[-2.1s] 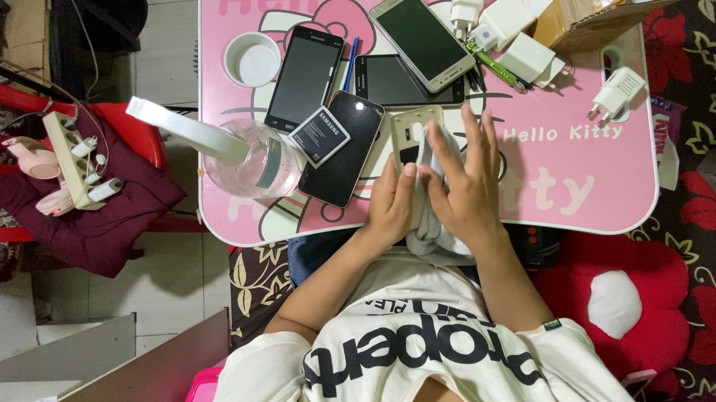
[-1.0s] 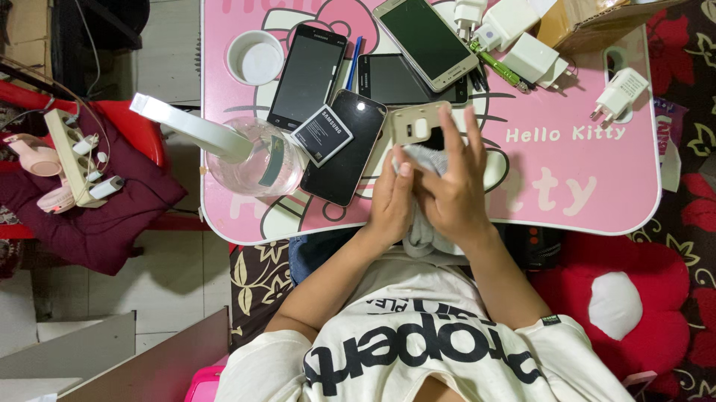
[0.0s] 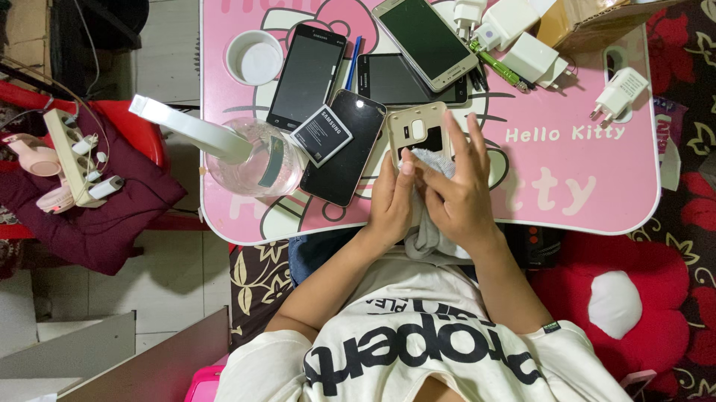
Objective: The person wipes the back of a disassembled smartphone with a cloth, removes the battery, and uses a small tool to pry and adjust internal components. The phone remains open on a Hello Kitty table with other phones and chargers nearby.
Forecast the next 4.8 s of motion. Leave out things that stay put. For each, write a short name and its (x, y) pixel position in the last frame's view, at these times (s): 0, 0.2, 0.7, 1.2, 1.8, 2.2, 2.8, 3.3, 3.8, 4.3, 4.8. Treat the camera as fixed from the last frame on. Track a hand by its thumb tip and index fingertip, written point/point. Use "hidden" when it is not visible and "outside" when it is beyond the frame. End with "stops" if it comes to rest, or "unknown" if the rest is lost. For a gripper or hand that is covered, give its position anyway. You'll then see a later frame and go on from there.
gold phone back cover: (423, 151) (427, 152) (428, 155) (425, 155) (420, 155) (421, 157) (405, 158) (406, 157) (359, 154) (302, 177) (347, 186)
light grey cloth: (432, 212) (435, 210) (445, 216) (445, 213) (439, 211) (443, 213) (452, 221) (564, 120) (507, 93) (531, 112) (531, 112)
gold smartphone with open back: (342, 148) (342, 148) (342, 148) (342, 148) (342, 148) (342, 148) (342, 148) (342, 148) (342, 148) (347, 118) (406, 141)
Samsung battery: (322, 136) (322, 136) (322, 136) (322, 136) (322, 136) (322, 136) (322, 136) (322, 136) (322, 136) (354, 138) (384, 140)
left hand: (407, 165)/(417, 147) (413, 168)/(421, 151) (414, 164)/(424, 154) (409, 164)/(421, 150) (408, 166)/(417, 150) (411, 166)/(420, 149) (402, 165)/(398, 140) (401, 166)/(396, 139) (362, 175)/(350, 148) (323, 202)/(304, 172) (357, 199)/(353, 182)
right hand: (427, 176)/(406, 155) (435, 165)/(416, 139) (446, 164)/(439, 141) (444, 152)/(438, 125) (434, 166)/(423, 139) (436, 161)/(427, 133) (464, 230)/(465, 188) (602, 118)/(626, 111) (438, 152)/(453, 102) (344, 171)/(320, 133) (377, 209)/(379, 159)

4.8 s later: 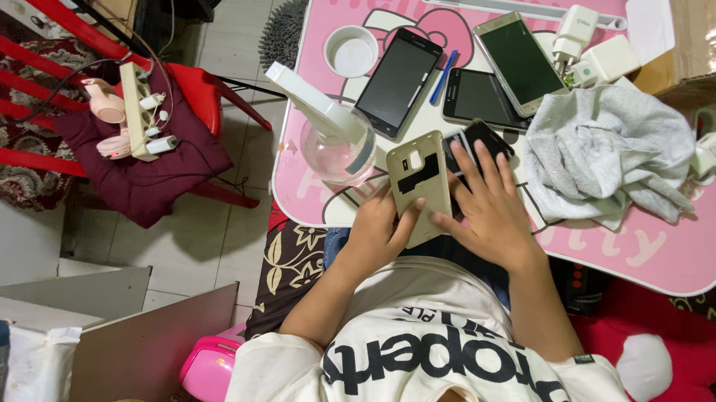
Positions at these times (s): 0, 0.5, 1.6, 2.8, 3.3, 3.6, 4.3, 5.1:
gold phone back cover: (421, 188) (433, 147) (426, 148) stops
light grey cloth: (607, 154) (607, 154) (607, 154) (616, 180) (607, 189) (607, 189) (621, 187) (612, 184)
gold smartphone with open back: (475, 156) (482, 201) (513, 190) (499, 199) (493, 198) (490, 197) stops
Samsung battery: (456, 151) (471, 198) hidden hidden (514, 158) stops
left hand: (419, 203)/(417, 186) (418, 159)/(396, 116) (485, 232)/(491, 154) (488, 226)/(486, 159) (486, 223)/(481, 158) (482, 223)/(481, 156) (489, 223)/(482, 154) (483, 222)/(479, 151)
right hand: (431, 217)/(441, 169) (467, 243)/(458, 205) (570, 218)/(630, 180) (501, 193)/(506, 187) (483, 204)/(487, 189) (482, 209)/(488, 192) (501, 205)/(510, 202) (481, 212)/(490, 197)

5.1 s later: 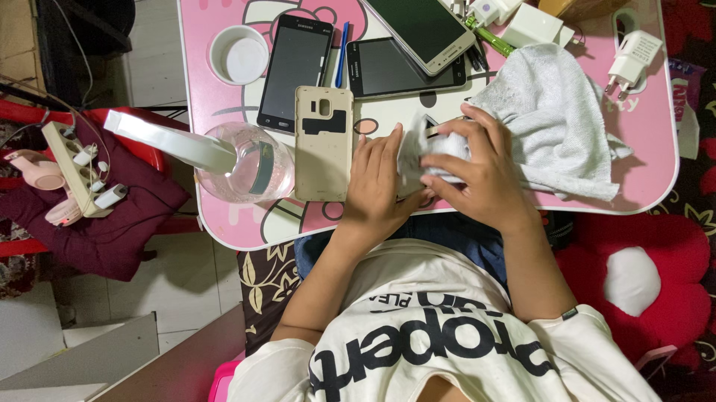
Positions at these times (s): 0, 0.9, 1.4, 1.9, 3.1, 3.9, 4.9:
light grey cloth: (543, 123) (541, 125) (561, 125) (531, 129) (598, 127) (579, 135) (579, 135)
thin black pry tool: (474, 57) (474, 57) (474, 57) (474, 57) (474, 57) (475, 77) (491, 104)
left hand: (428, 194)/(398, 126) (423, 192)/(396, 126) (404, 205)/(363, 136) (408, 200)/(366, 136) (406, 202)/(367, 138) (413, 207)/(396, 142) (419, 206)/(391, 138)
right hand: (424, 184)/(429, 166) (419, 183)/(426, 167) (468, 140)/(482, 143) (407, 156)/(416, 150) (500, 140)/(500, 131) (463, 92)/(476, 68) (505, 115)/(513, 104)

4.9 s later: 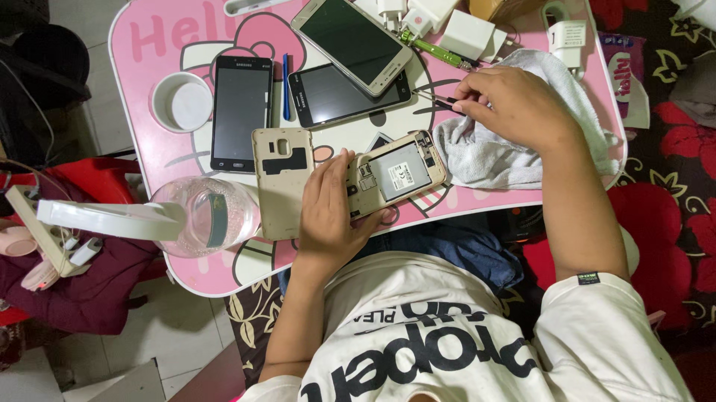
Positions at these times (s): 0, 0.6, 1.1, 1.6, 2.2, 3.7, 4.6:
thin black pry tool: (441, 102) (424, 159) (384, 173) (379, 154) (371, 169) (378, 161) (400, 158)
left hand: (387, 214)/(345, 152) (385, 217)/(328, 150) (384, 213)/(319, 148) (384, 218)/(312, 150) (384, 221)/(317, 151) (381, 218)/(314, 151) (379, 218)/(323, 153)
right hand: (460, 108)/(466, 96) (423, 166)/(419, 159) (389, 172)/(380, 146) (385, 152)/(378, 140) (374, 167)/(366, 159) (382, 158)/(379, 154) (409, 152)/(405, 148)

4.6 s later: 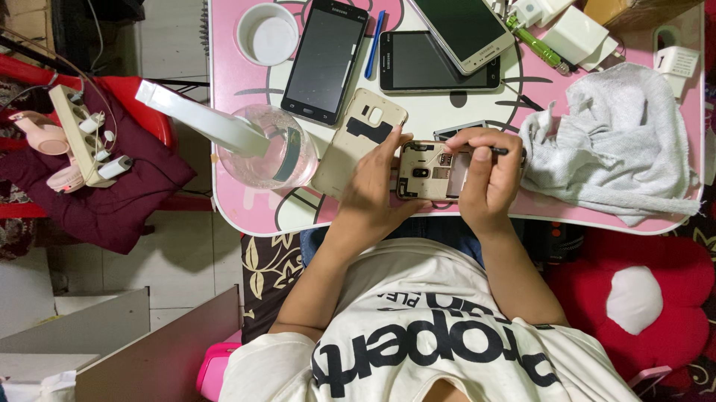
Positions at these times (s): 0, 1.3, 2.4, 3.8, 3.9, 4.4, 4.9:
gold smartphone with open back: (454, 172) (457, 174) (459, 174) (445, 154) (467, 141) (416, 159) (401, 188)
thin black pry tool: (478, 150) (448, 145) (446, 164) (504, 160) (511, 150) (474, 139) (447, 139)
left hand: (423, 207)/(394, 128) (431, 215)/(389, 128) (432, 211)/(392, 127) (470, 148)/(466, 98) (486, 149)/(485, 87) (435, 169)/(443, 116) (385, 162)/(425, 135)
right hand: (480, 148)/(476, 143) (445, 140)/(460, 100) (424, 159)/(434, 145) (503, 160)/(516, 153) (516, 147)/(526, 144) (487, 155)/(494, 141) (455, 154)/(456, 137)

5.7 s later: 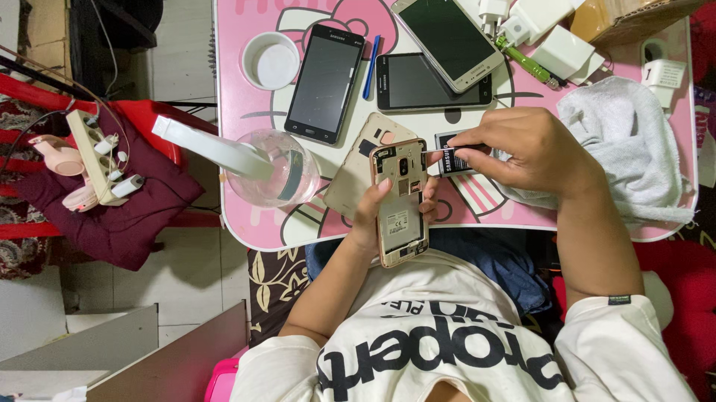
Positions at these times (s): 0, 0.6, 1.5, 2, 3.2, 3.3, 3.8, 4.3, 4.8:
thin black pry tool: (450, 148) (451, 151) (442, 151) (443, 151) (447, 152) (450, 156) (465, 148) (475, 124) (456, 148)
left hand: (386, 184)/(439, 155) (386, 184)/(436, 154) (396, 186)/(430, 157) (400, 189)/(432, 155) (398, 192)/(433, 158) (400, 191)/(434, 159) (409, 199)/(444, 165) (396, 189)/(443, 160) (374, 170)/(443, 160)
right hand: (461, 156)/(458, 144) (462, 161)/(462, 146) (456, 158)/(461, 147) (452, 156)/(459, 148) (472, 167)/(464, 157) (466, 169)/(459, 158) (455, 151)/(465, 150) (474, 130)/(470, 98) (465, 139)/(455, 134)

